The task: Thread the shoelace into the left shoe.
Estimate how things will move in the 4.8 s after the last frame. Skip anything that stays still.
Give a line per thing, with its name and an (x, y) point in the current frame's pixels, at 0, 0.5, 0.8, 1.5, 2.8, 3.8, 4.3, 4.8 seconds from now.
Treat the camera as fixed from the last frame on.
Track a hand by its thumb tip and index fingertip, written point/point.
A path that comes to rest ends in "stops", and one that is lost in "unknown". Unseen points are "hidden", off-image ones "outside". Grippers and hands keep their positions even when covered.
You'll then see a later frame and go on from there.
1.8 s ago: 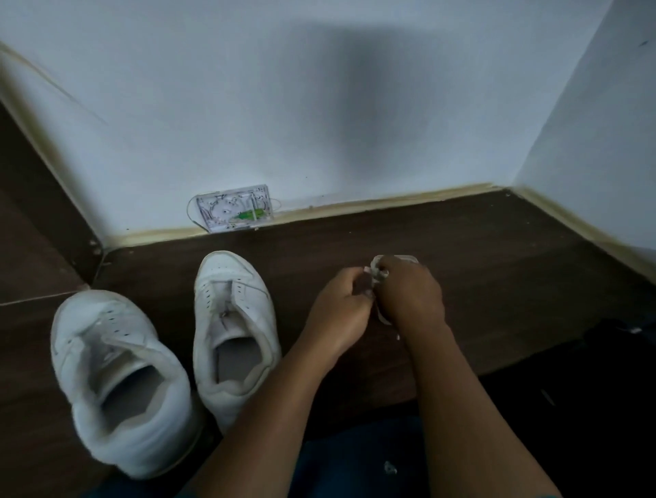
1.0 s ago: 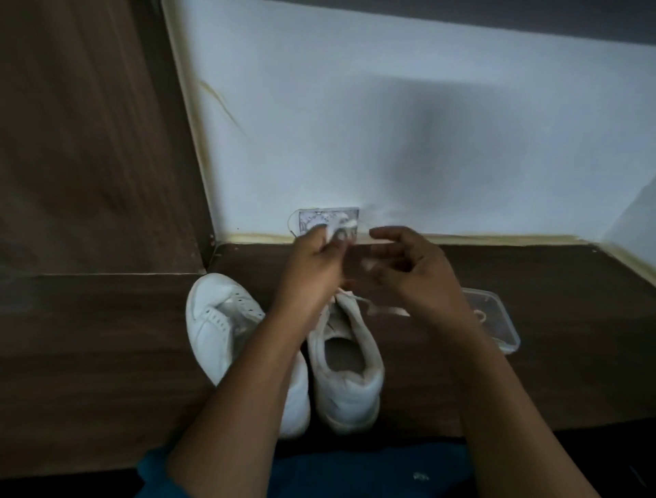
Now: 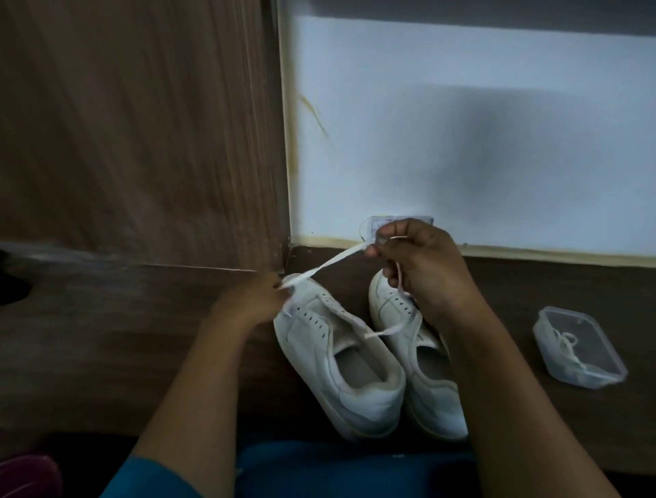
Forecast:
white shoelace: (333, 261) (320, 274) (320, 275) (324, 297) (236, 338) (241, 337) (346, 265) (353, 271)
left hand: (291, 293)/(287, 289) (283, 263)/(297, 259) (311, 276)/(311, 287) (316, 301)/(320, 305) (322, 295)/(329, 294) (326, 298)/(331, 298) (334, 294)/(344, 295) (335, 286)/(337, 287)
right hand: (378, 240)/(377, 236) (356, 266)/(349, 263) (329, 267)/(334, 271) (347, 294)/(348, 306) (353, 299)/(349, 305) (347, 301)/(341, 302) (360, 257)/(350, 260) (356, 281)/(358, 291)

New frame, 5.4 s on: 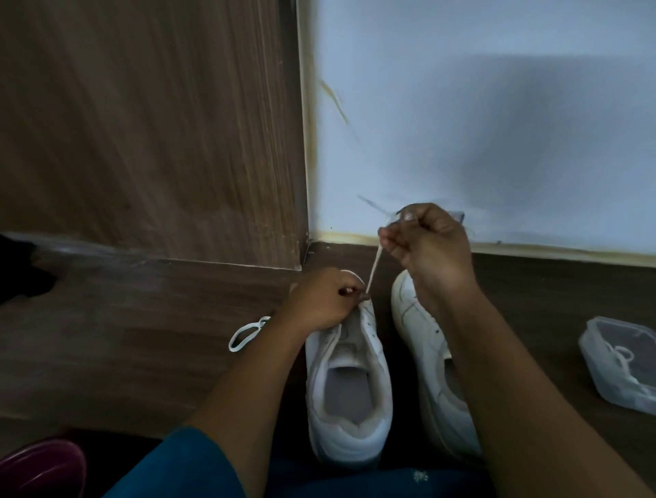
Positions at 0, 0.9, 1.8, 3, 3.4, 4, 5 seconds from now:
white shoelace: (376, 262) (373, 300) (331, 275) (339, 277) (351, 261) (354, 262) (332, 278)
left hand: (363, 290)/(368, 296) (331, 303)/(334, 305) (320, 283)/(329, 291) (348, 288)/(350, 273) (329, 264)/(333, 281) (321, 263)/(323, 288) (324, 273)/(319, 293)
right hand: (398, 221)/(399, 220) (396, 277)/(407, 257) (350, 270)/(350, 283) (341, 265)/(346, 279) (357, 262)/(368, 261) (395, 247)/(403, 254) (333, 273)/(340, 278)

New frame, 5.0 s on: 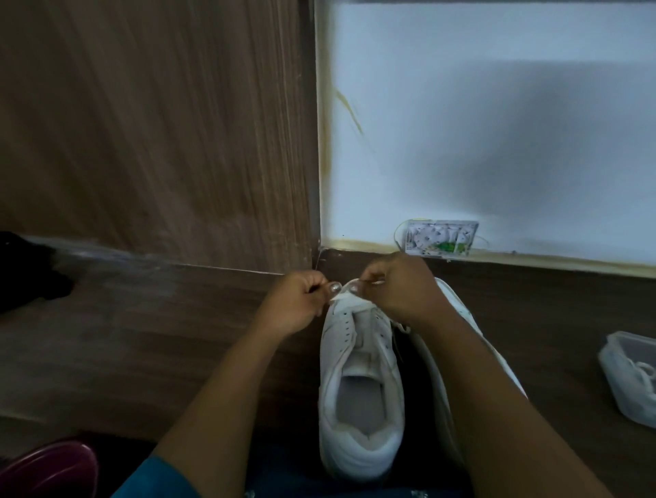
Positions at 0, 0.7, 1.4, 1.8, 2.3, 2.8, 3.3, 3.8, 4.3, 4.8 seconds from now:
white shoelace: (346, 287) (399, 335) (351, 318) (353, 318) (347, 316) (356, 275) (337, 250) (343, 271) (323, 314) (344, 313)
white left sneaker: (361, 380) (359, 380) (358, 381) (357, 380) (356, 375) (362, 353) stops
left hand: (338, 282)/(334, 303) (363, 327)/(355, 312) (337, 317)/(343, 318) (338, 315)/(342, 318) (333, 311)/(344, 317) (343, 253)/(352, 250) (308, 187)/(317, 195) (326, 217)/(329, 229) (329, 279)/(314, 272) (339, 310)/(344, 310)
right hand: (348, 283)/(354, 288) (366, 304)/(368, 307) (348, 306)/(351, 307) (357, 302)/(360, 300) (348, 306)/(350, 309) (356, 289)/(355, 297) (354, 290)/(344, 283) (387, 295)/(378, 285) (377, 302)/(373, 291) (402, 291)/(392, 292)

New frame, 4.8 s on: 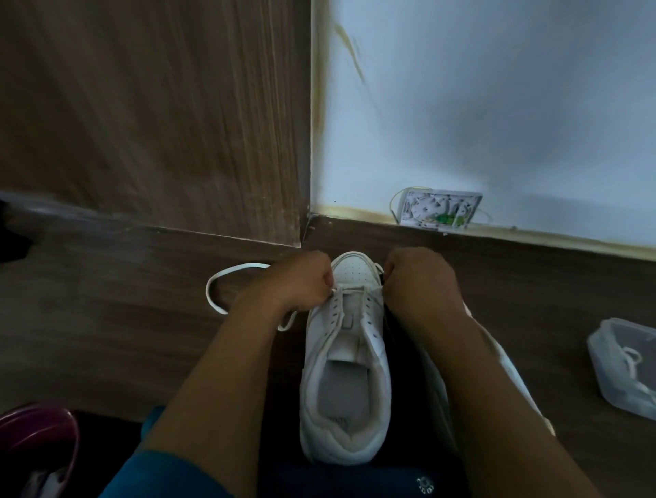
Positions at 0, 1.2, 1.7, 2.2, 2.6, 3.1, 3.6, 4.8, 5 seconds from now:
white shoelace: (333, 291) (338, 289) (362, 252) (491, 101) hidden hidden hidden hidden hidden
left hand: (328, 287)/(333, 287) (344, 268)/(326, 293) (358, 232)/(363, 244) outside unknown
right hand: (397, 270)/(387, 270) (371, 278)/(392, 293) (389, 247)/(396, 269) outside unknown

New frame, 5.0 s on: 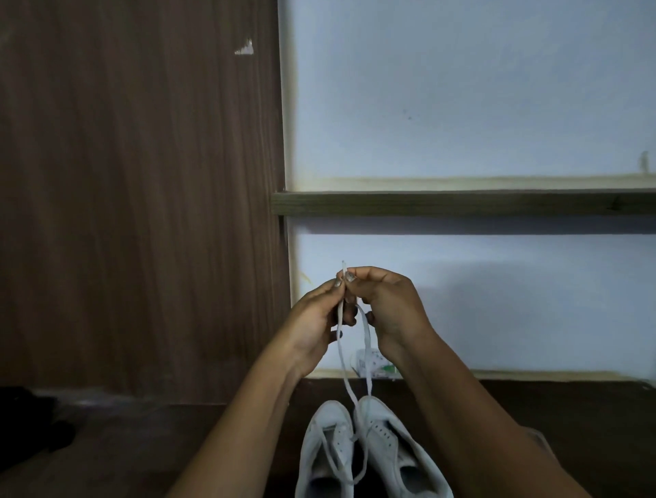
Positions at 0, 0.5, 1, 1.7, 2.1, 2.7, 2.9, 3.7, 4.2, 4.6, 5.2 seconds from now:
white shoelace: (353, 354) (340, 382) (332, 376) (352, 390) (343, 378) (345, 406) (341, 405) (341, 392) (342, 382) (348, 385) (348, 382)
left hand: (345, 281)/(357, 295) (329, 353)/(328, 370) (327, 378)/(325, 391) (331, 393)/(329, 411) (330, 386)/(330, 402) (327, 390)/(329, 402) (328, 392)/(331, 406) (327, 385)/(332, 396) (329, 373)/(334, 386) (335, 380)/(341, 389) (332, 389)/(338, 395)
right hand: (345, 278)/(334, 276) (368, 312)/(361, 313) (351, 354)/(350, 367) (399, 334)/(404, 360) (346, 377)/(358, 374) (346, 412)/(349, 401) (343, 413)/(345, 417) (352, 396)/(349, 401) (332, 389)/(330, 378) (338, 376)/(330, 373) (341, 376)/(336, 372)

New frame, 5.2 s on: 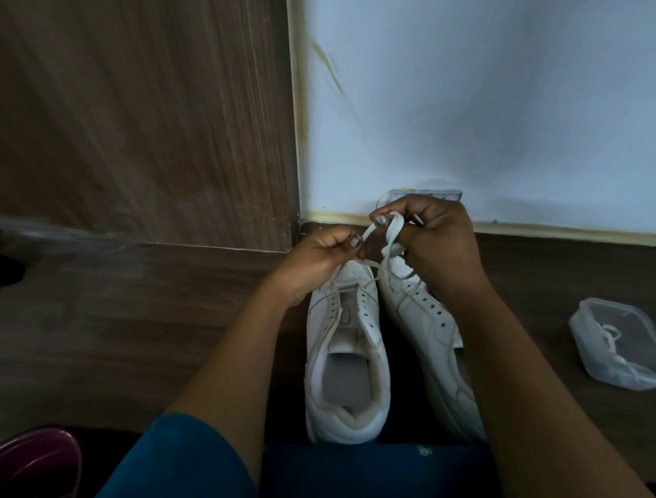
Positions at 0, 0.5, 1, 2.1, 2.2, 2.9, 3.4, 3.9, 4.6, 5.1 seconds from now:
white shoelace: (387, 232) (387, 233) (381, 246) (350, 253) (356, 250) (358, 248) (427, 158) hidden hidden hidden
left hand: (357, 239)/(368, 249) (359, 252)/(369, 264) (350, 246)/(359, 259) (353, 241)/(361, 244) (347, 234)/(361, 237) (354, 235)/(368, 243) (384, 164)/(400, 192) unknown
right hand: (378, 222)/(372, 216) (380, 221)/(372, 215) (383, 262)/(379, 248) (353, 244)/(358, 248) (361, 237)/(372, 258) (376, 225)/(384, 233) (489, 74)/(442, 76) unknown

